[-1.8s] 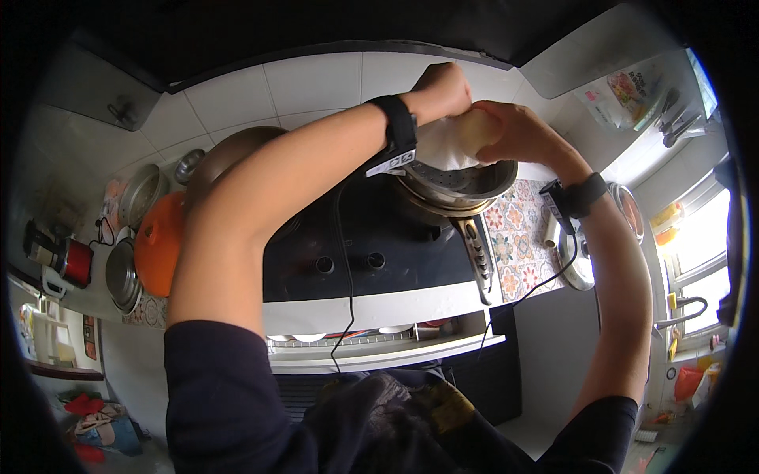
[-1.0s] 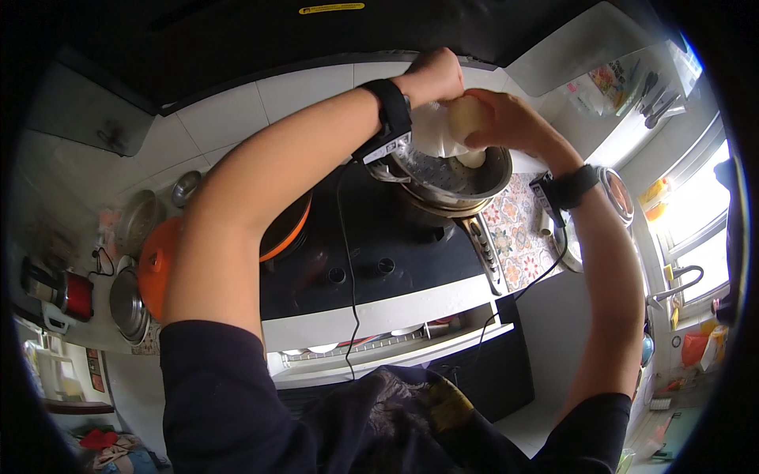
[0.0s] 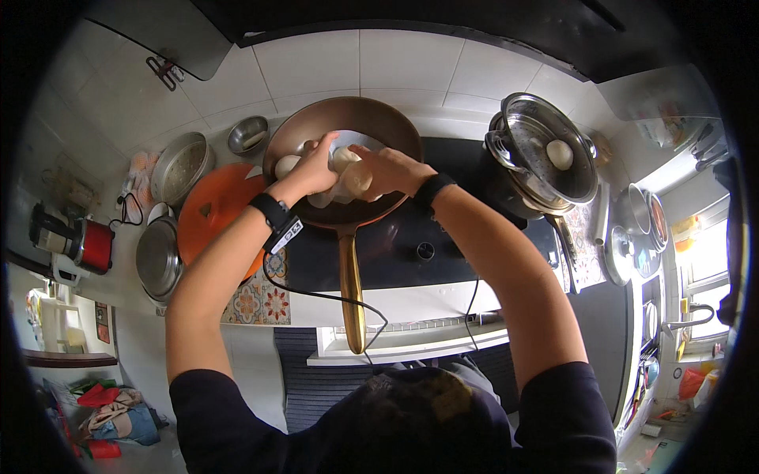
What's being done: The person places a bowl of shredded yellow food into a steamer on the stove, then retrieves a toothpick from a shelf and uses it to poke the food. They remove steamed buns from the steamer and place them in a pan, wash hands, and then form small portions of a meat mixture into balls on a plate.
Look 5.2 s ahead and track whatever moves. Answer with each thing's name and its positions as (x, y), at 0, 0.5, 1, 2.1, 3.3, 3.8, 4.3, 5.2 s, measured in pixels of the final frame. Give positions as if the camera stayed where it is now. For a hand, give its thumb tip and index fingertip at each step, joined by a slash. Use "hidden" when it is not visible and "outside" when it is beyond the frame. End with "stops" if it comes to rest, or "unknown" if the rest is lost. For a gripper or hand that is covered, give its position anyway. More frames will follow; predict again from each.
white steamer liner: (342, 166) (335, 195) (328, 167) (328, 167) (328, 167) (328, 167) (328, 167) hidden
white steamed bun: (356, 178) (357, 157) (353, 189) (363, 187) (363, 187) hidden hidden hidden
white steamed bun: (288, 168) (288, 168) (295, 180) (322, 193) (322, 193) (322, 193) (322, 193) hidden
white steamed bun: (560, 154) (560, 154) (560, 154) (547, 153) (636, 254) (349, 161) hidden hidden
left hand: (330, 175)/(339, 137) (325, 192)/(338, 186) (294, 189)/(299, 156) (302, 238)/(291, 208) (339, 286)/(338, 256) (273, 366)/(268, 350) (398, 383)/(401, 373) (666, 327)/(667, 323)
right hand: (369, 199)/(355, 152) (364, 182)/(359, 151) (379, 220)/(363, 188) (560, 167)/(538, 141) (637, 283)/(628, 201) (349, 189)/(369, 150) (453, 382)/(448, 371) (662, 350)/(668, 346)

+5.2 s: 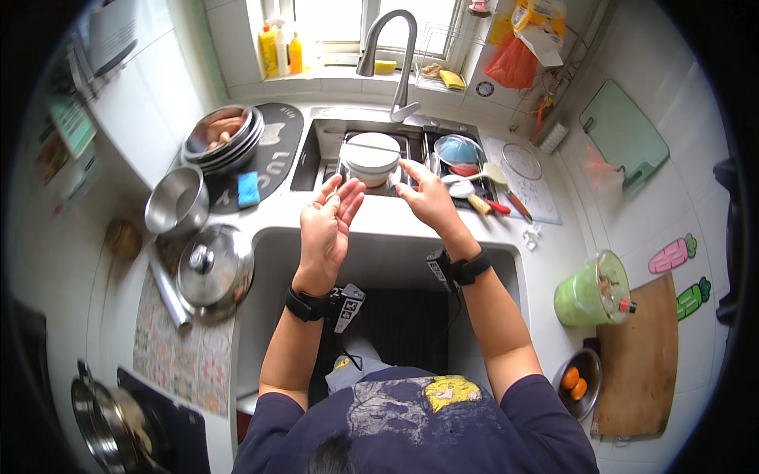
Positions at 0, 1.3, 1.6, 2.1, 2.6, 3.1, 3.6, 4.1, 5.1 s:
left hand: (338, 192)/(339, 179) (334, 117)/(353, 117) (326, 115)/(335, 120) (337, 130)/(338, 140) (408, 151)/(408, 148) (531, 386)/(551, 395) (523, 469)/(527, 470) outside outside
right hand: (399, 185)/(403, 159) (343, 124)/(342, 118) (360, 147)/(362, 142) (365, 139)/(370, 139) (414, 164)/(421, 167) (509, 451)/(523, 441) outside outside outside

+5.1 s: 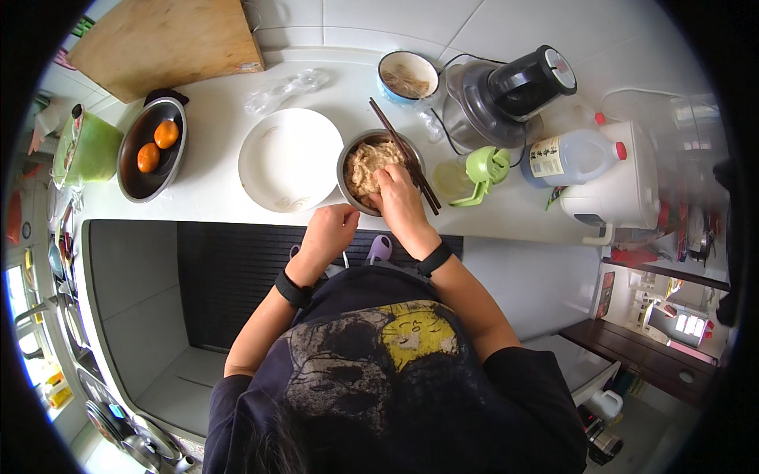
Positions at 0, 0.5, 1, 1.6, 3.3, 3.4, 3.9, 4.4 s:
small meatball: hidden hidden (383, 172) hidden hidden hidden hidden (285, 163)
left hand: (358, 214)/(355, 212) (358, 212)/(357, 208) (370, 175)/(381, 173) (396, 197)/(395, 160) (292, 171)/(297, 149) (288, 170)/(295, 148) (287, 172)/(289, 151) (342, 196)/(348, 179)
right hand: (375, 195)/(378, 175) (385, 195)/(383, 185) (388, 179)/(388, 169) (399, 161)/(382, 163) (385, 162)/(382, 147) (387, 167)/(383, 153) (375, 194)/(375, 167) (376, 190)/(376, 176)

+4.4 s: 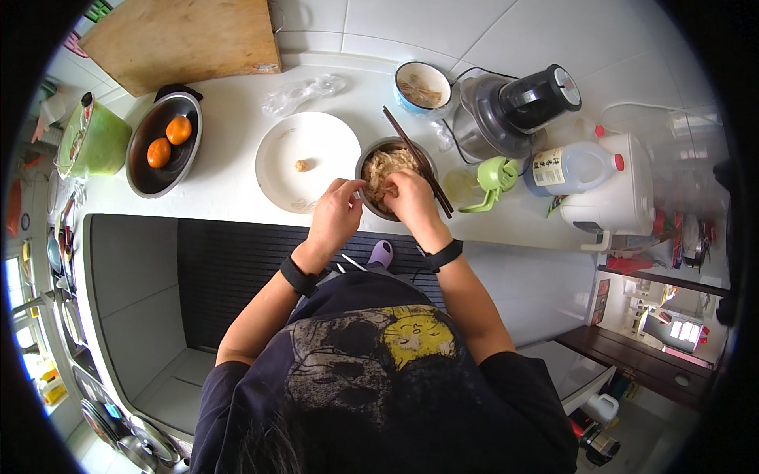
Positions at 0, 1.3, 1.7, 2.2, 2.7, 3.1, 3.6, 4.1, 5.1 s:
metal bowl of meat mixture: (395, 178) (395, 178) (395, 178) (395, 178) (395, 178) (395, 178) (395, 178) (393, 180) (371, 164)
pair of dark chopsticks: (417, 161) (417, 161) (417, 161) (417, 161) (417, 161) (417, 161) (417, 161) (415, 155) (393, 147)
small meatball: hidden hidden hidden (334, 179) (284, 166) (298, 170) stops
left hand: (357, 200)/(364, 183) (362, 153)/(403, 150) (343, 151)/(385, 142) (314, 164)/(363, 160) (272, 166)/(295, 160) (285, 184)/(295, 186) (360, 202)/(359, 207) (368, 198)/(371, 199) (341, 196)/(345, 198)
right hand: (389, 195)/(390, 181) (376, 178)/(378, 142) (353, 181)/(351, 145) (357, 173)/(354, 151) (316, 177)/(311, 164) (316, 174)/(317, 164) (389, 193)/(391, 163) (423, 174)/(436, 152) (357, 180)/(353, 174)

